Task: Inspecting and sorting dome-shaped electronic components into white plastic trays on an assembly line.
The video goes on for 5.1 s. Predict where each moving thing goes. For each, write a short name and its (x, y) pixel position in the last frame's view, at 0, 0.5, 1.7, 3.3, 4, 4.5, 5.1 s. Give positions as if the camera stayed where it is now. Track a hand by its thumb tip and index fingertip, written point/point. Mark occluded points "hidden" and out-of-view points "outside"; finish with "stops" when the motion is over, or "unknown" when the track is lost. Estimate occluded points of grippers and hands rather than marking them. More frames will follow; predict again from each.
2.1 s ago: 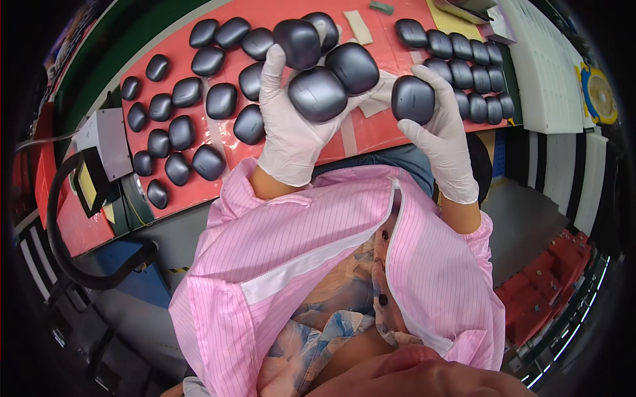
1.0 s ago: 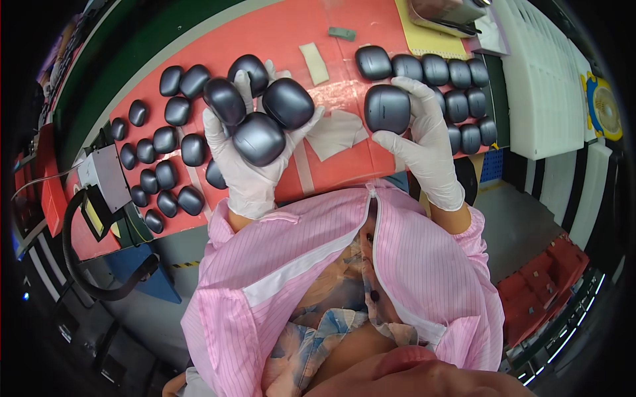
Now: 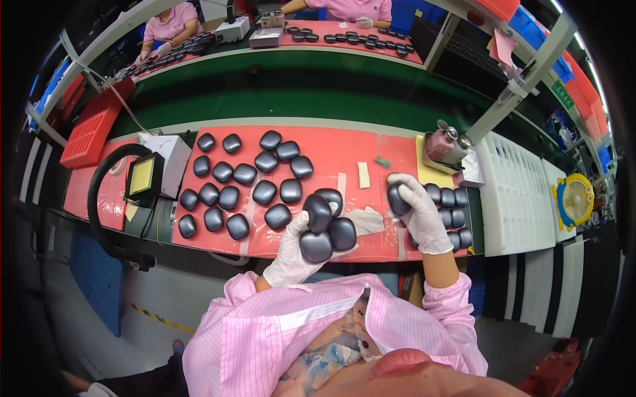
dark gray earbud case: (399, 199) (537, 176) (494, 159) hidden hidden hidden hidden
dark gray earbud case: (330, 201) (346, 212) (388, 158) (354, 204) (351, 195) (366, 191) (449, 202)
dark gray earbud case: (342, 234) (360, 246) (402, 184) (368, 235) (365, 222) (375, 221) (459, 231)
dark gray earbud case: (317, 212) (331, 222) (376, 163) (339, 213) (337, 202) (350, 194) (443, 201)
dark gray earbud case: (316, 246) (331, 256) (382, 192) (339, 247) (338, 232) (348, 225) (435, 230)
dark gray earbud case: hidden hidden hidden (397, 221) (404, 204) (489, 233) (509, 231)
dark gray earbud case: hidden hidden hidden (425, 225) (430, 221) (483, 262) (496, 234)
left hand: (303, 213)/(326, 209) (311, 222)/(341, 217) (364, 160)/(384, 156) (323, 207)/(353, 205) (321, 197)/(351, 196) (338, 186)/(364, 187) (436, 192)/(454, 205)
right hand: (405, 186)/(394, 181) (535, 162)/(525, 153) (493, 150)/(494, 150) (399, 212)/(392, 207) (416, 193)/(405, 191) (495, 232)/(487, 230) (517, 217)/(520, 217)

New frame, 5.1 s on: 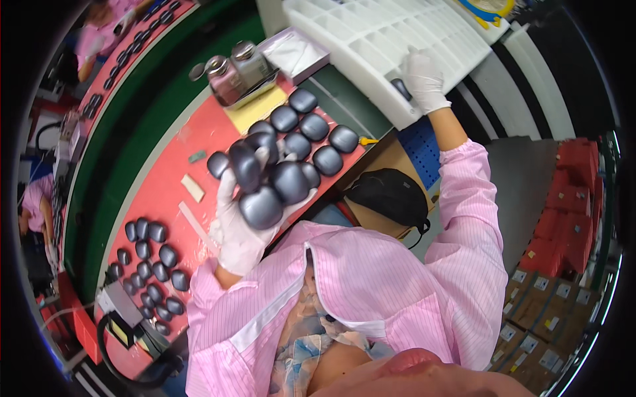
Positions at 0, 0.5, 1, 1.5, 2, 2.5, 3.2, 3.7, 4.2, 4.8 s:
dark gray earbud case: (262, 148) (338, 123) (389, 91) (427, 70) stops
dark gray earbud case: (289, 183) (339, 186) (331, 156) (455, 58) (438, 63) stops
dark gray earbud case: (244, 166) (308, 162) (301, 131) (330, 142) (356, 130) hidden hidden hidden hidden hidden
dark gray earbud case: (260, 207) (305, 202) (304, 178) (323, 184) (339, 174) (351, 132) hidden hidden hidden hidden
dark gray earbud case: (391, 99) (415, 78) stops
dark gray earbud case: hidden hidden hidden hidden hidden hidden hidden hidden (250, 140) (232, 204)
left hand: (224, 171)/(266, 150) (295, 159)/(327, 147) (281, 137)/(309, 121) (319, 141)/(333, 146) (349, 138)/(359, 141) (368, 145)/(358, 113) (288, 170)/(270, 131) (236, 192)/(225, 168) (263, 191)/(215, 152) (265, 214)/(215, 181)
right hand: (412, 52)/(417, 49) (356, 113)/(344, 112) (404, 92)/(405, 73) (440, 59)/(454, 53) (373, 122)/(362, 114) (421, 60)/(417, 53) (444, 36)/(450, 34) outside (248, 125)/(243, 115) (241, 202)/(228, 176)

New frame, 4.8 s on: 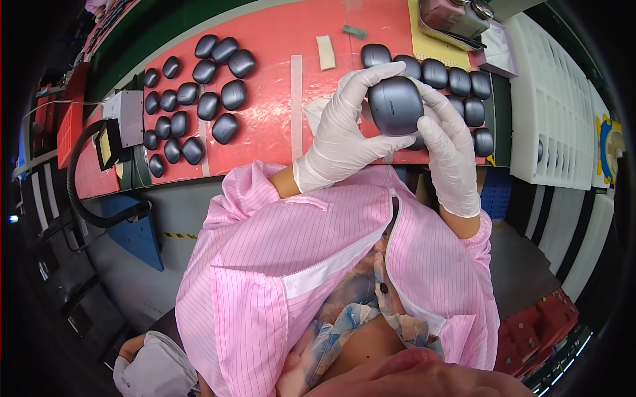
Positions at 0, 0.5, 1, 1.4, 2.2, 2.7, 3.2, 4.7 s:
dark gray earbud case: (396, 105) (585, 169) hidden hidden hidden hidden hidden hidden
dark gray earbud case: hidden hidden hidden hidden (523, 59) (511, 71) (517, 111) (477, 89)
dark gray earbud case: hidden hidden hidden hidden hidden (559, 58) (546, 84) (504, 66)
left hand: (410, 142)/(398, 72) (439, 141)/(466, 95) (514, 140)/(534, 117) (512, 138)/(528, 118) (534, 80)/(529, 63) (521, 52)/(516, 68) (549, 101)/(541, 93) (510, 81)/(504, 74)
right hand: (425, 117)/(414, 81) (579, 170)/(587, 172) (585, 155)/(586, 151) (548, 49)/(554, 55) (568, 63)/(570, 66) (560, 59)/(563, 59) (562, 89)/(551, 71) (582, 70)/(582, 71)

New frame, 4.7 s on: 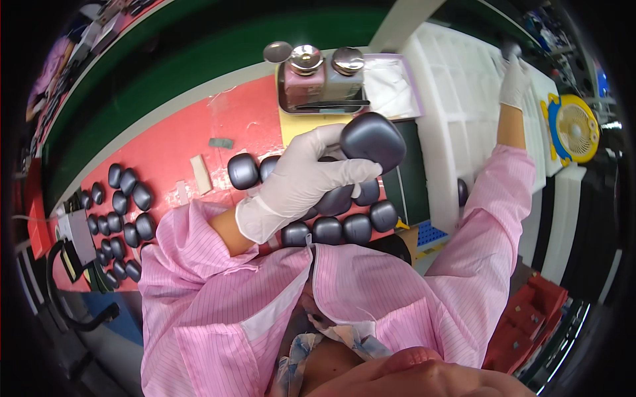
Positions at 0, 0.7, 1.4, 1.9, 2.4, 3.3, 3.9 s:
dark gray earbud case: (333, 195) (271, 323) (196, 287) (197, 294) (185, 278) (268, 260) (273, 255)
dark gray earbud case: (373, 142) (322, 268) (213, 226) (231, 231) (255, 220) (477, 207) (529, 165)
dark gray earbud case: (511, 51) (361, 199) (263, 195) (257, 199) (252, 202) stops
left hand: (378, 165)/(377, 148) (318, 297)/(333, 258) (209, 240)/(223, 227) (224, 255)/(235, 236) (195, 262)/(207, 222) (275, 252)/(269, 225) (277, 246)/(261, 204)
right hand: (512, 58)/(513, 59) (379, 230)/(364, 195) (255, 215)/(248, 191) (253, 227)/(250, 206) (276, 220)/(258, 216) (484, 219)/(486, 206) (535, 163)/(539, 161)

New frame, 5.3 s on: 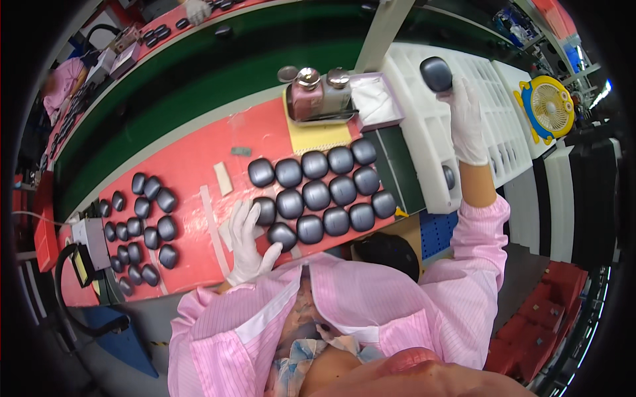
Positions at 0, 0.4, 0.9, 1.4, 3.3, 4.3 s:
dark gray earbud case: (435, 74) (307, 188) (273, 214) (265, 218) hidden hidden
left hand: (283, 242)/(257, 205) (310, 223)/(295, 178) (249, 206)/(270, 198) (289, 241)/(250, 174) (453, 122)/(437, 109) (457, 114)/(448, 100)
right hand: (453, 77)/(438, 78) (332, 167)/(317, 170) (281, 214)/(274, 190) (294, 224)/(312, 167) (482, 84)/(486, 86) (499, 96)/(503, 100)

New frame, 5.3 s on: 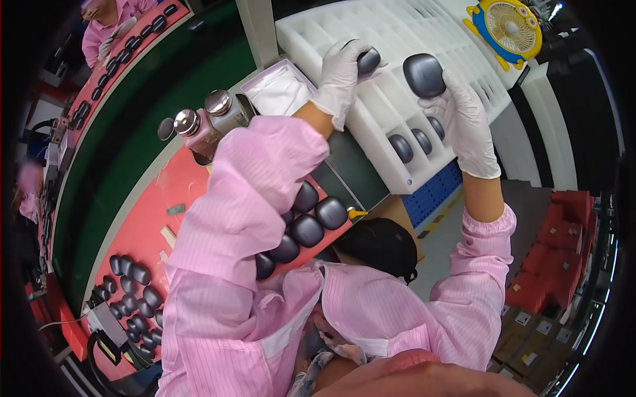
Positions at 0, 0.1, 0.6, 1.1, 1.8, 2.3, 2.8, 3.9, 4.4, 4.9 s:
dark gray earbud case: (366, 61) (346, 97) (249, 235) (154, 276) (177, 252) (181, 230) stops
dark gray earbud case: (424, 75) (415, 102) (331, 182) (231, 223) (202, 188) stops
dark gray earbud case: hidden hidden hidden hidden hidden hidden hidden (361, 43) (369, 50) (380, 52)
left hand: (373, 43)/(371, 46) (348, 68)/(351, 70) (196, 180)/(278, 174) (163, 265)/(154, 245) (198, 244)/(168, 217) (216, 224)/(191, 183) (340, 184)/(341, 134) (374, 38)/(366, 35) (375, 36)/(373, 36) (394, 48)/(392, 44)
right hand: (452, 72)/(432, 70) (445, 96)/(421, 95) (362, 167)/(333, 162) (243, 213)/(232, 184) (206, 184)/(203, 163) (347, 60)/(344, 47) (442, 20)/(450, 16) (453, 5)/(454, 7) (433, 13)/(438, 16) outside

